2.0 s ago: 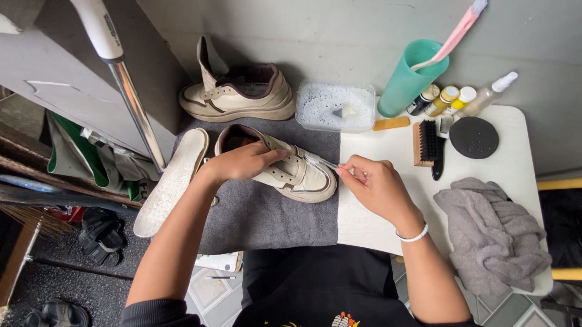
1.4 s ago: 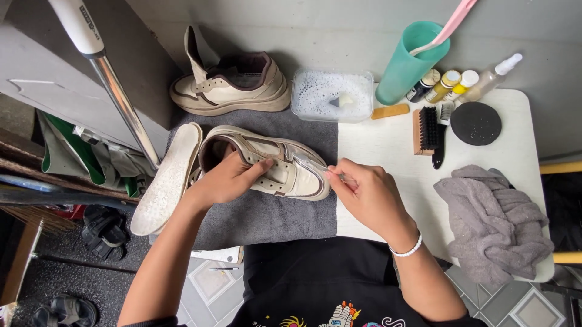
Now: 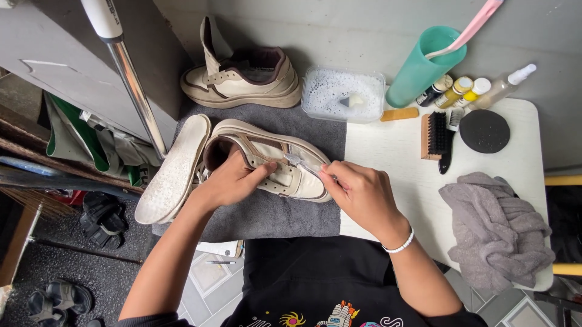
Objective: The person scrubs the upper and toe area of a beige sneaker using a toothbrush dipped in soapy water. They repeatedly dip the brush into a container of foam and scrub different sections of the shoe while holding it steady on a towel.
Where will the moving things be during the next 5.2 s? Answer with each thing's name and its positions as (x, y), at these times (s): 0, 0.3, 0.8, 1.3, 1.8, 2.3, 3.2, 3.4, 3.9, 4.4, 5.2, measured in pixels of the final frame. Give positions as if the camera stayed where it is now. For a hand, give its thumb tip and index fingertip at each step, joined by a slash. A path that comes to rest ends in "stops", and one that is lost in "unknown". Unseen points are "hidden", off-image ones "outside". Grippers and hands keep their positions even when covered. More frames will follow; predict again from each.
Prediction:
small white toothbrush: (316, 172) (317, 171) (326, 180) (368, 111) (332, 143) (316, 157) (314, 161) (330, 177) (314, 161) (317, 164) (320, 178)
left hand: (275, 162)/(264, 180) (274, 160)/(268, 179) (273, 159)/(266, 179) (271, 161)/(267, 180) (271, 160)/(261, 182) (269, 159)/(266, 178) (265, 167)/(261, 185) stops
right hand: (324, 172)/(330, 183) (325, 173)/(329, 184) (336, 183)/(340, 195) (374, 114)/(375, 120) (342, 151)/(340, 148) (325, 160)/(331, 169) (325, 166)/(330, 176) (345, 184)/(353, 193) (323, 166)/(328, 178) (327, 168)/(332, 178) (330, 181)/(334, 190)

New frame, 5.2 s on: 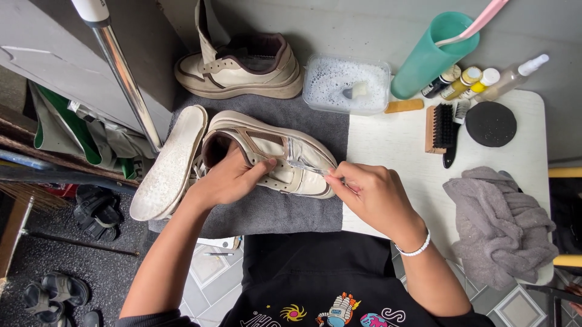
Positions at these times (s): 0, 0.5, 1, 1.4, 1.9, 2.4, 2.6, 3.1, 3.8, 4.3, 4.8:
small white toothbrush: (324, 173) (317, 162) (337, 168) (335, 163) (341, 165) (344, 174) (344, 172) (330, 155) (356, 174) (356, 180) (357, 191)
left hand: (267, 160)/(277, 171) (269, 161)/(287, 159) (268, 158)/(286, 154) (269, 157)/(283, 165) (272, 152)/(274, 173) (271, 151)/(281, 167) (272, 150)/(282, 160) (275, 150)/(288, 158) (279, 146)/(288, 157) (282, 143)/(291, 157) (286, 139)/(293, 153)
right hand: (334, 176)/(339, 186) (325, 168)/(330, 176) (346, 175)/(351, 183) (342, 170)/(345, 179) (353, 174)/(357, 182) (356, 183)/(361, 190) (354, 182)/(359, 186) (337, 159)/(344, 170) (366, 183)/(370, 192) (364, 190)/(365, 197) (368, 202)/(371, 210)

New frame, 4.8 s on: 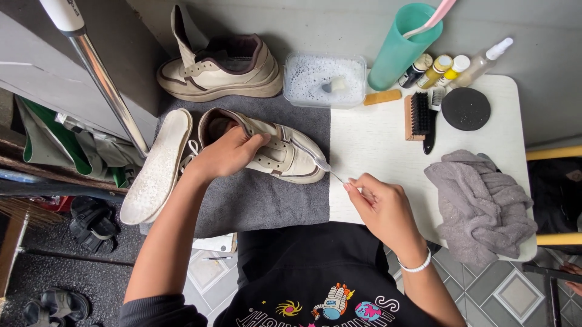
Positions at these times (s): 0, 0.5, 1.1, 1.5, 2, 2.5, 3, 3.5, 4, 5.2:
small white toothbrush: (341, 180) (339, 183) (329, 187) (364, 109) (356, 92) (337, 162) (341, 164) (333, 173) (334, 157) (324, 157)
left hand: (266, 133)/(276, 146) (272, 130)/(280, 145) (274, 127)/(280, 138) (273, 128)/(279, 139) (274, 128)/(280, 142) (275, 128)/(281, 144) (277, 128)/(282, 145) (275, 127)/(281, 143) stops
right hand: (352, 190)/(355, 197) (342, 185)/(346, 191) (330, 189)/(331, 193) (371, 117)/(374, 121) (360, 97)/(362, 99) (347, 170)/(345, 171) (349, 172)/(354, 176) (345, 180)/(352, 187) (346, 164)/(349, 169) (334, 163)/(336, 168)

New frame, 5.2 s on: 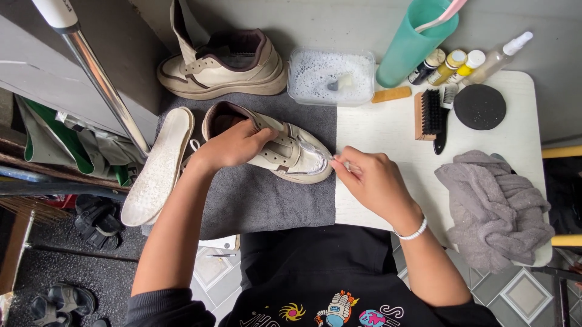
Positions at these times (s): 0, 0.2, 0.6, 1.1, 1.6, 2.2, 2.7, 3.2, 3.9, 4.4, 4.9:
small white toothbrush: (330, 158) (348, 174) (328, 191) (322, 192) (334, 191) (315, 181) (314, 179) (312, 183) (332, 195) (317, 190) (312, 184)
right hand: (340, 165)/(342, 169) (356, 182)/(361, 188) (331, 196)/(330, 200) (325, 197)/(328, 201) (339, 196)/(342, 197) (320, 182)/(329, 194) (321, 178)/(332, 194) (317, 183)/(323, 195) (338, 199)/(345, 210) (320, 196)/(326, 201) (316, 192)/(323, 196)

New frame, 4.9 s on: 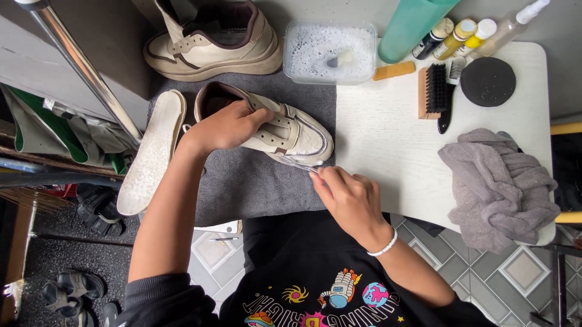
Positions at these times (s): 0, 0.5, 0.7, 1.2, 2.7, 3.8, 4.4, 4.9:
small white toothbrush: (310, 169) (335, 180) (335, 182) (346, 175) (345, 160) (342, 150) (332, 148) (346, 156)
right hand: (314, 176)/(322, 180) (337, 186)/(345, 193) (339, 188)/(347, 194) (351, 178)/(356, 187) (348, 167)/(353, 173) (348, 157)/(353, 161) (342, 157)/(347, 159) (357, 164)/(362, 169)

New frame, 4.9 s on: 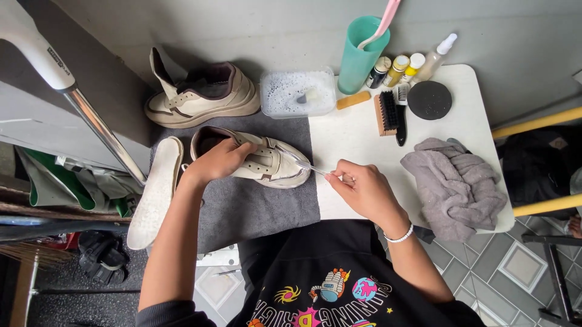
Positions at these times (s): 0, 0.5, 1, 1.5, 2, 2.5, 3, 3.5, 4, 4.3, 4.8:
small white toothbrush: (324, 173) (309, 157) (297, 144) (314, 148) (331, 153) (322, 152) (314, 158) (306, 148) (314, 143) (313, 143) (318, 144)
left hand: (255, 142)/(262, 148) (256, 144)/(264, 149) (255, 145)/(264, 151) (255, 144)/(264, 151) (249, 143)/(251, 154) (241, 149)/(242, 145) (251, 145)/(242, 158) (253, 144)/(251, 165) (254, 143)/(262, 157) (254, 144)/(261, 161) (257, 141)/(254, 164)
right hand: (333, 179)/(338, 182) (319, 161)/(323, 165) (305, 148)/(310, 152) (325, 159)/(324, 153) (341, 163)/(347, 164) (338, 166)/(335, 165) (325, 163)/(342, 172) (319, 157)/(313, 145) (325, 152)/(325, 150) (324, 148)/(319, 147) (329, 153)/(324, 145)

